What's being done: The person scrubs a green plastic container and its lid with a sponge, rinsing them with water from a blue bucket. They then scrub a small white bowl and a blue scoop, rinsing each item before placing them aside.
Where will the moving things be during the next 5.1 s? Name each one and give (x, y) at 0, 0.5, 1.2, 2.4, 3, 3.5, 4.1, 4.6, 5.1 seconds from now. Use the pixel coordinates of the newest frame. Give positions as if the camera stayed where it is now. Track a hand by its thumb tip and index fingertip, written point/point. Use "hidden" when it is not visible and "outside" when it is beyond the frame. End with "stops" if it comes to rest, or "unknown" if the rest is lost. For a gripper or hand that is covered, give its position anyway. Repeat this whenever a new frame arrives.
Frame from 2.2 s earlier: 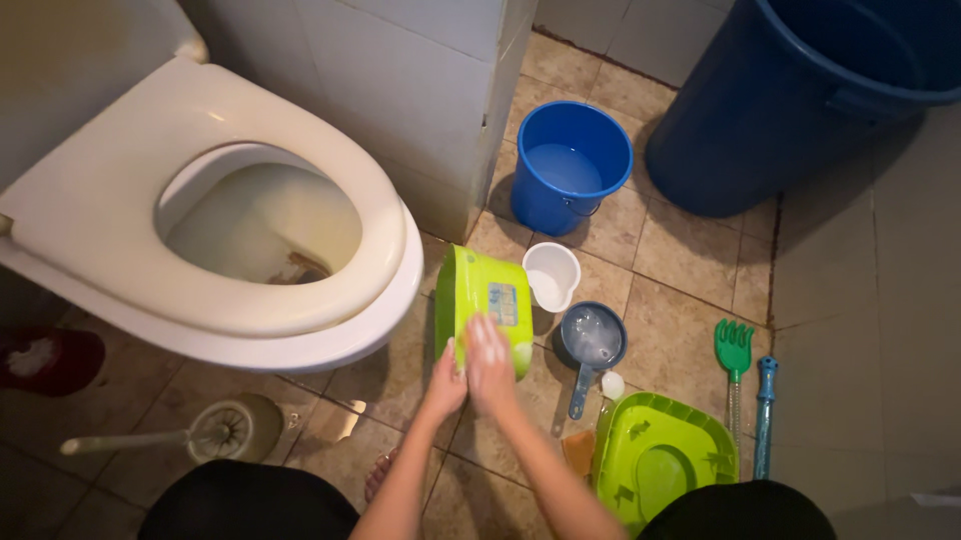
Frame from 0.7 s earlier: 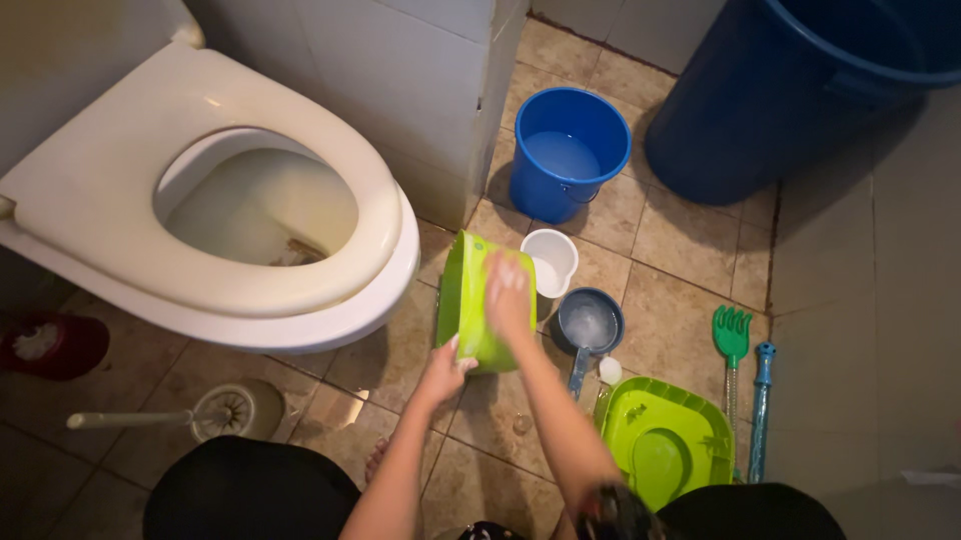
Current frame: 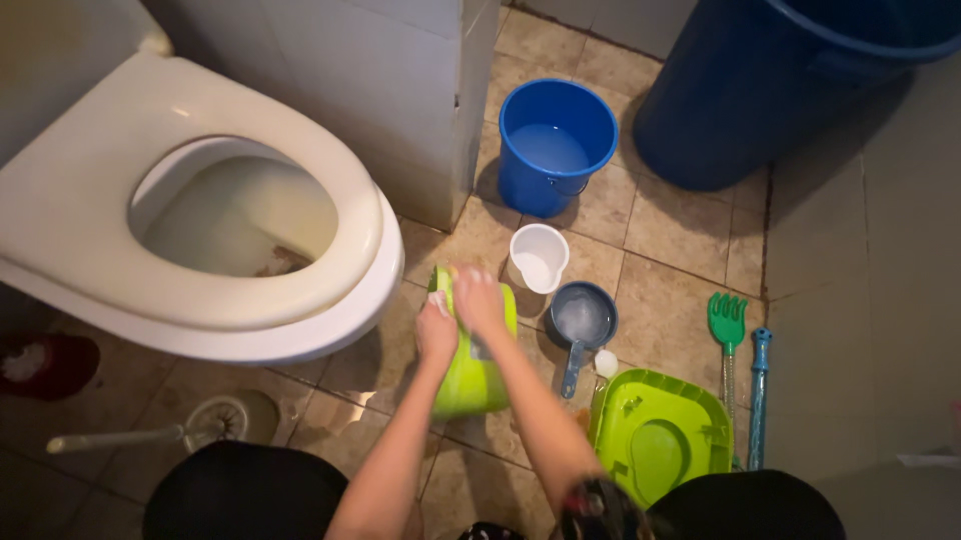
lime green plastic container: (470, 345) (477, 317) (475, 323) (498, 314) (482, 314) (488, 307) stops
left hand: (441, 294)/(444, 302) (452, 271)/(445, 277) (469, 273)/(442, 270) (468, 317)/(464, 313) (472, 336)/(463, 313) (472, 353)/(457, 324) (457, 367)/(457, 350) (465, 365)/(460, 343) (471, 283)/(462, 279)
right hand: (458, 286)/(459, 271) (494, 344)/(500, 318) (502, 324)/(503, 302) (570, 305)/(576, 298) (483, 321)/(482, 293) (477, 331)/(474, 305) (459, 318)/(456, 290) (469, 239)/(466, 225) (484, 344)/(484, 313)

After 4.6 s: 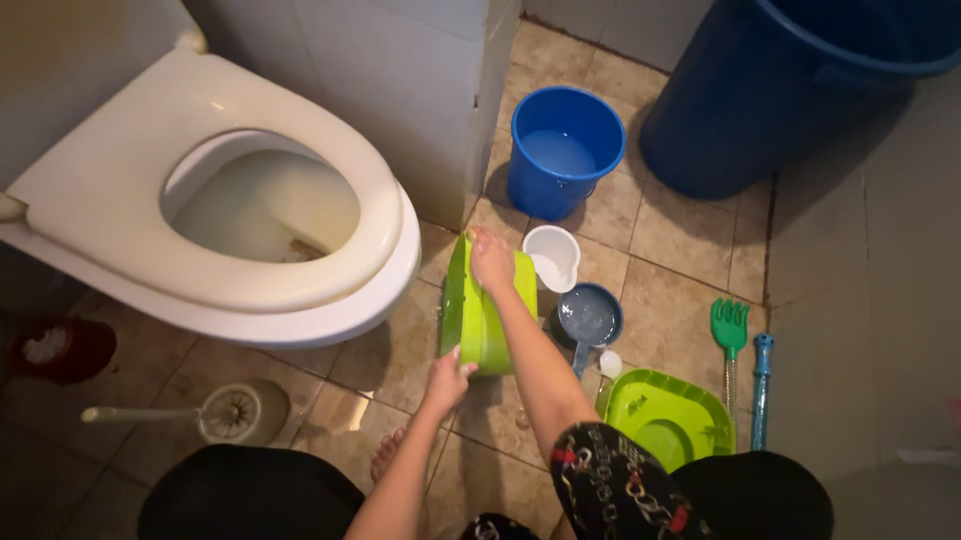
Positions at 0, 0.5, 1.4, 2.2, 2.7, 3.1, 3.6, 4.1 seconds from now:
yellow-orange sponge: hidden hidden hidden (522, 265) (522, 345) (507, 258) (513, 305) (482, 338)
left hand: (473, 365)/(468, 344) (481, 285)/(472, 282) (484, 284)/(460, 282) (483, 285)/(461, 283) (482, 284)/(458, 279) (480, 285)/(456, 281) (479, 287)/(458, 284) (465, 277)/(471, 279)
right hand: (480, 242)/(478, 229) (493, 342)/(494, 313) (511, 307)/(515, 284) (528, 278)/(525, 257) (529, 357)/(525, 323) (513, 267)/(507, 252) (520, 319)/(516, 299) (489, 340)/(482, 319)

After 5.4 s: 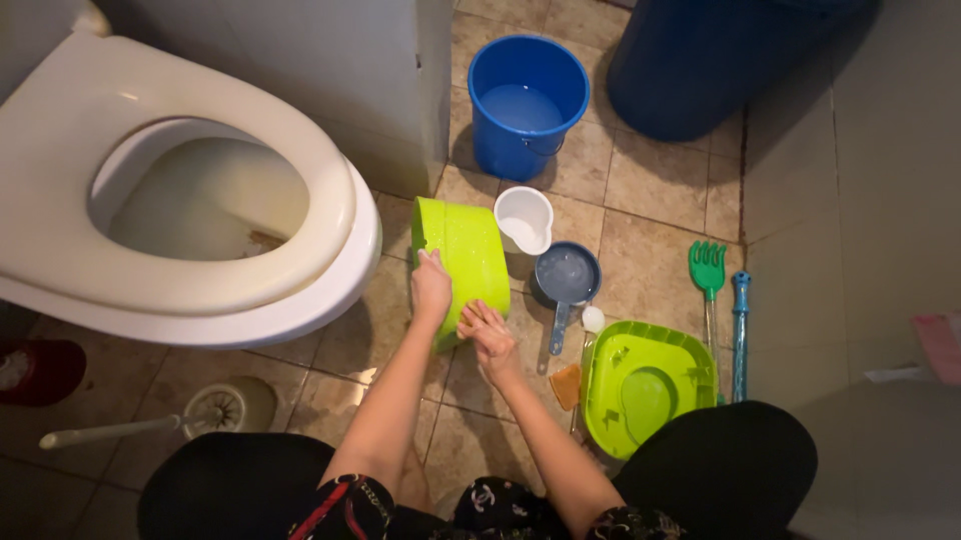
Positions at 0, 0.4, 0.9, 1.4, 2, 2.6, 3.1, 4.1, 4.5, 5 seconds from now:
yellow-orange sponge: (467, 321) (459, 288) (449, 246) (517, 270) (512, 296) (482, 282) (450, 266) (422, 211) (431, 319) (449, 310)
left hand: (435, 254)/(431, 257) (431, 263)/(435, 269) (438, 269)/(438, 274) (447, 311)/(440, 304) (441, 318)/(424, 303) (449, 316)/(432, 295) (454, 330)/(441, 295) (450, 337)/(446, 314) (443, 334)/(441, 307) (439, 339)/(440, 312)
right hand: (478, 334)/(462, 326) (453, 278)/(448, 262) (459, 259)/(456, 239) (506, 279)/(514, 267) (502, 307)/(503, 291) (552, 266)/(551, 267) (460, 279)/(456, 261) (426, 220)/(425, 205) (436, 322)/(430, 292) (425, 287)/(425, 257)

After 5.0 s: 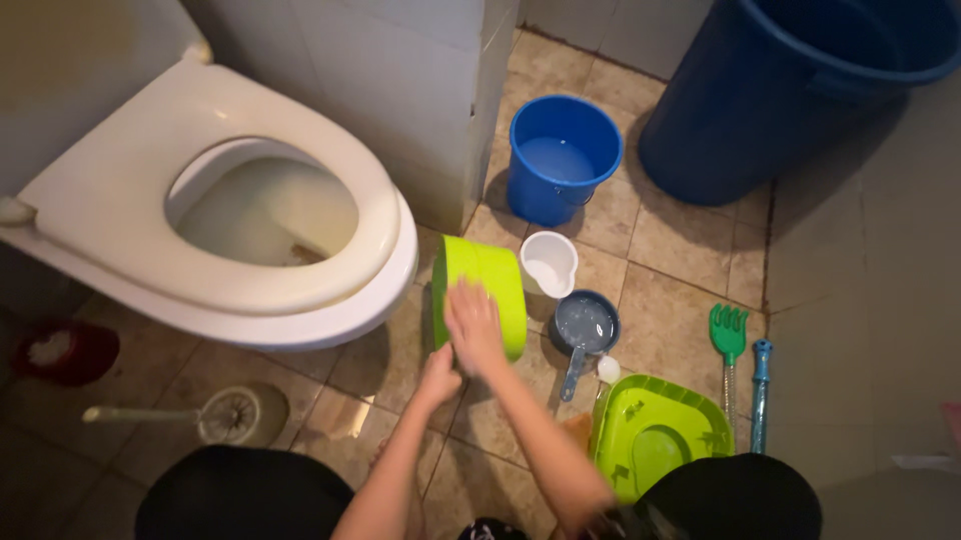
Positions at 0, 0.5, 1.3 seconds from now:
yellow-orange sponge: (473, 339) (490, 333) (458, 224)
left hand: (457, 368)/(461, 342) (459, 275)/(450, 273) (448, 300)/(448, 304)
right hand: (452, 314)/(455, 287) (492, 346)/(505, 314) (463, 227)/(463, 223)

